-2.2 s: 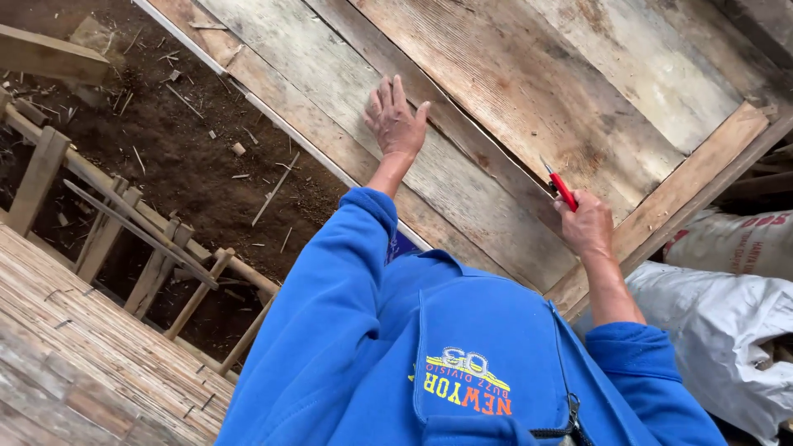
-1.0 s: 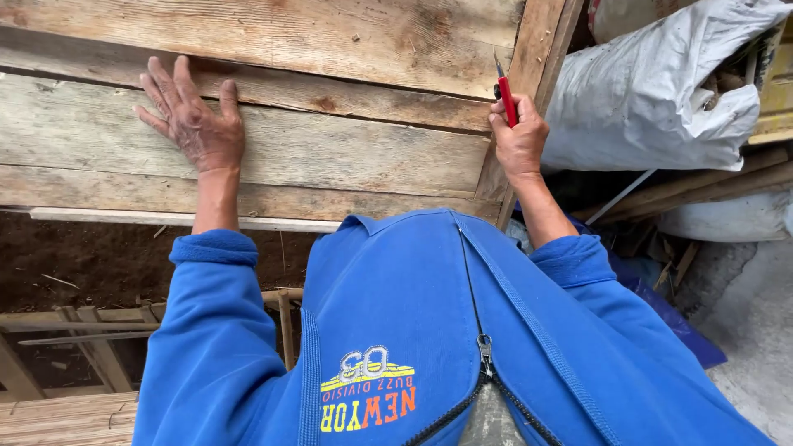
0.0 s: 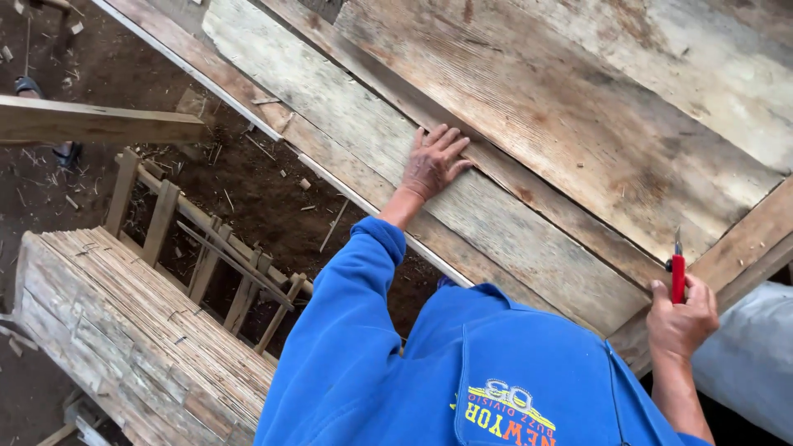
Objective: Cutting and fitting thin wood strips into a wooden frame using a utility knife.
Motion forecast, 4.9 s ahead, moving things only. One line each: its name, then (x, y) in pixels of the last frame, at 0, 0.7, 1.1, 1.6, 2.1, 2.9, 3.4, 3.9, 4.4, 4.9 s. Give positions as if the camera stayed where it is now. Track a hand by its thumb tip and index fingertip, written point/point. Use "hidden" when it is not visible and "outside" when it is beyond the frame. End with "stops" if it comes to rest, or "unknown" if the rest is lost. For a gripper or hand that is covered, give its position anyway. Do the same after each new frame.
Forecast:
red utility knife: (678, 273) (687, 272) (686, 272) (706, 270) (694, 265) stops
long narrow wood strip: (465, 149) (481, 155) (477, 154) (474, 149) (470, 149) (477, 151) (472, 148) stops
left hand: (473, 163)/(468, 137) (465, 153)/(462, 128) (468, 159)/(467, 140) (469, 150)/(469, 125) (463, 150)/(471, 124) (463, 153)/(448, 122) (454, 144)/(455, 119) stops
right hand: (658, 281)/(681, 277) (666, 283)/(683, 280) (667, 282)/(681, 279) (684, 279)/(694, 279) (672, 276)/(687, 275) (667, 276)/(686, 276) (666, 279)/(677, 279) (669, 279)/(679, 280) stops

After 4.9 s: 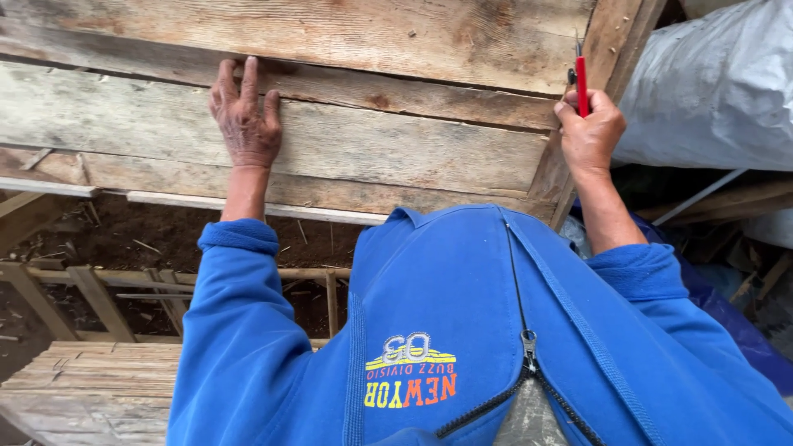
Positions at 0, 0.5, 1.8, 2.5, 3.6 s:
red utility knife: (581, 82) (591, 85) outside outside outside
long narrow wood strip: (297, 84) (291, 78) (370, 83) stops
left hand: (275, 91)/(253, 58) (275, 85)/(250, 57) outside outside outside
right hand: (562, 104)/(569, 99) (579, 99)/(588, 97) outside outside outside

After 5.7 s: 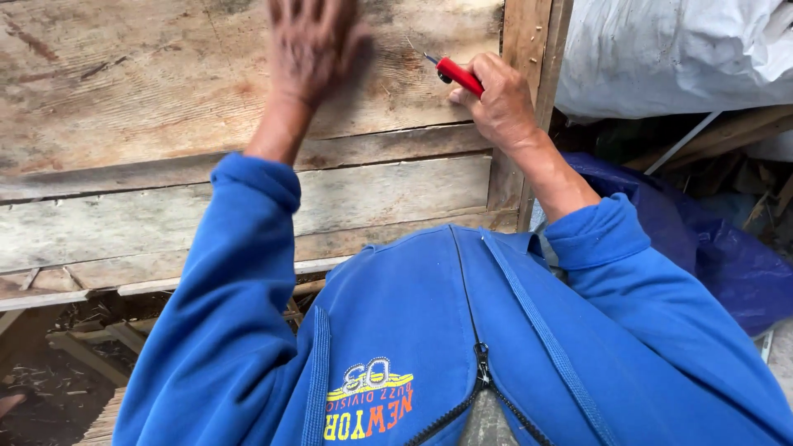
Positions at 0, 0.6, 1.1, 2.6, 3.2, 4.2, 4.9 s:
red utility knife: (455, 73) (513, 108) (506, 110) (634, 91) (687, 92) (531, 94) (533, 96)
long narrow wood strip: (310, 154) (260, 166) (246, 170) (257, 165) (266, 174) (245, 157) (243, 153)
left hand: (371, 28)/outside (408, 125)/(380, 40) (405, 146)/(378, 48) (384, 145)/(361, 61) (389, 160)/(362, 61) (387, 161)/(358, 68) (384, 160)/(350, 67)
right hand: (449, 85)/(471, 86) (503, 125)/(508, 126) (497, 128)/(503, 121) (613, 116)/(624, 111) (655, 107)/(672, 105) (528, 109)/(541, 100) (518, 112)/(535, 108)

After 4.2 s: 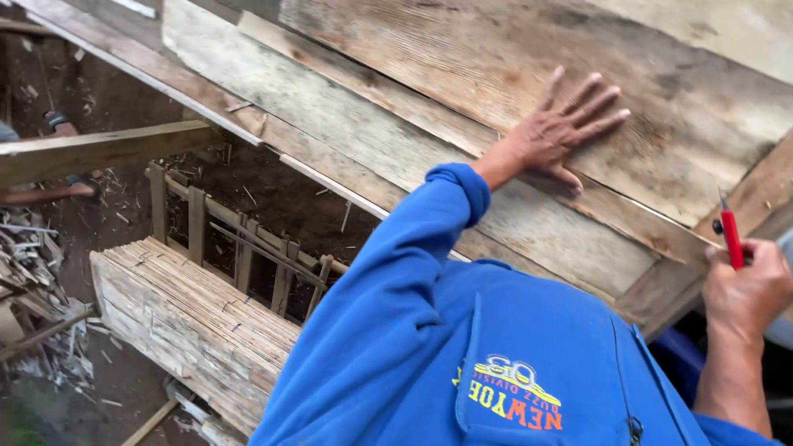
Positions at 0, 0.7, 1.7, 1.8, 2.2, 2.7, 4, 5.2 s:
red utility knife: (730, 234) (732, 237) (741, 236) (739, 234) (732, 235) (724, 235) (749, 266) (668, 268)
long narrow wood strip: (452, 128) (454, 124) (458, 121) (458, 122) (463, 125) (493, 146) (543, 165) (525, 157)
left hand: (583, 198)/(625, 115) (580, 196)/(620, 110) (585, 194)/(621, 108) (586, 192)/(620, 108) (584, 185)/(624, 108) (611, 187)/(632, 124) (667, 237)/(685, 156) (668, 233)/(687, 158)
right hand: (716, 245)/(738, 245) (704, 242)/(727, 248) (704, 242)/(728, 250) (704, 241)/(729, 249) (705, 239)/(729, 247) (701, 248)/(725, 255) (732, 264)/(753, 263) (645, 292)/(685, 274)

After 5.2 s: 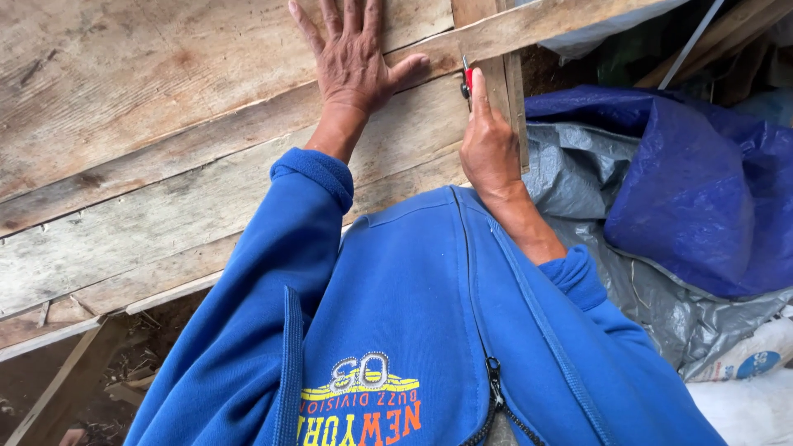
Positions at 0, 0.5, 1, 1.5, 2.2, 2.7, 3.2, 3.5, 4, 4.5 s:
red utility knife: (468, 79) (478, 109) (470, 71) (472, 92) (674, 31) (690, 76) (683, 28) (678, 8) (662, 19) outside
long narrow wood strip: (266, 118) (268, 122) (265, 122) (259, 123) (251, 127) (255, 128) (238, 137) (240, 135) (246, 137) (172, 154)
short wood strip offcut: hidden hidden hidden hidden hidden (584, 38) (575, 24) (575, 14) (570, 16) outside
left hand: (432, 56)/outside (431, 58)/outside (431, 56)/outside (430, 58)/outside (429, 58)/outside (427, 62)/outside (426, 63)/outside (429, 64)/outside (431, 75)/outside (420, 53)/outside
right hand: (476, 114)/(481, 72) (486, 139)/(491, 100) (478, 106)/(483, 61) (478, 126)/(486, 83) (639, 20)/(680, 17) (636, 53)/(709, 47) (642, 13)/(660, 25) outside/(657, 4) (615, 14)/(635, 18) outside

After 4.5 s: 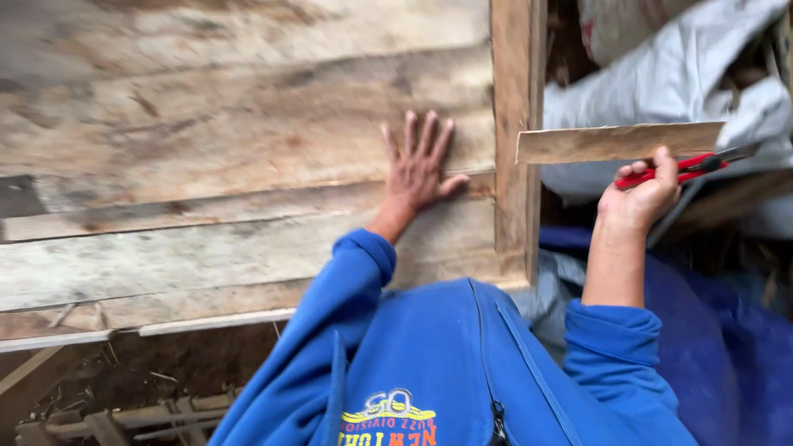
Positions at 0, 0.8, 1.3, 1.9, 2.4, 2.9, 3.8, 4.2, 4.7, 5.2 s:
red utility knife: (684, 167) outside (516, 171) (500, 160) (500, 161) (497, 162) (497, 166) (498, 171) (497, 165) (479, 28)
long narrow wood strip: (254, 206) (254, 206) (281, 209) (270, 208) (264, 209) (250, 210) (265, 204) (319, 199) (284, 194) (316, 180)
left hand: (469, 180)/(451, 123) (462, 165)/(451, 120) (459, 176)/(451, 133) (390, 183)/(374, 146) (307, 194)/(289, 169) (360, 154)/(335, 120) (426, 83)/(404, 39) outside (284, 17)/outside (358, 42)/outside
right hand: (660, 151)/(661, 156) outside (497, 185)/(502, 184) (483, 179)/(496, 178) (483, 182)/(495, 177) (482, 181)/(495, 178) (484, 181)/(496, 180) (484, 181)/(494, 180) (486, 178)/(497, 170) (490, 47)/(482, 24)

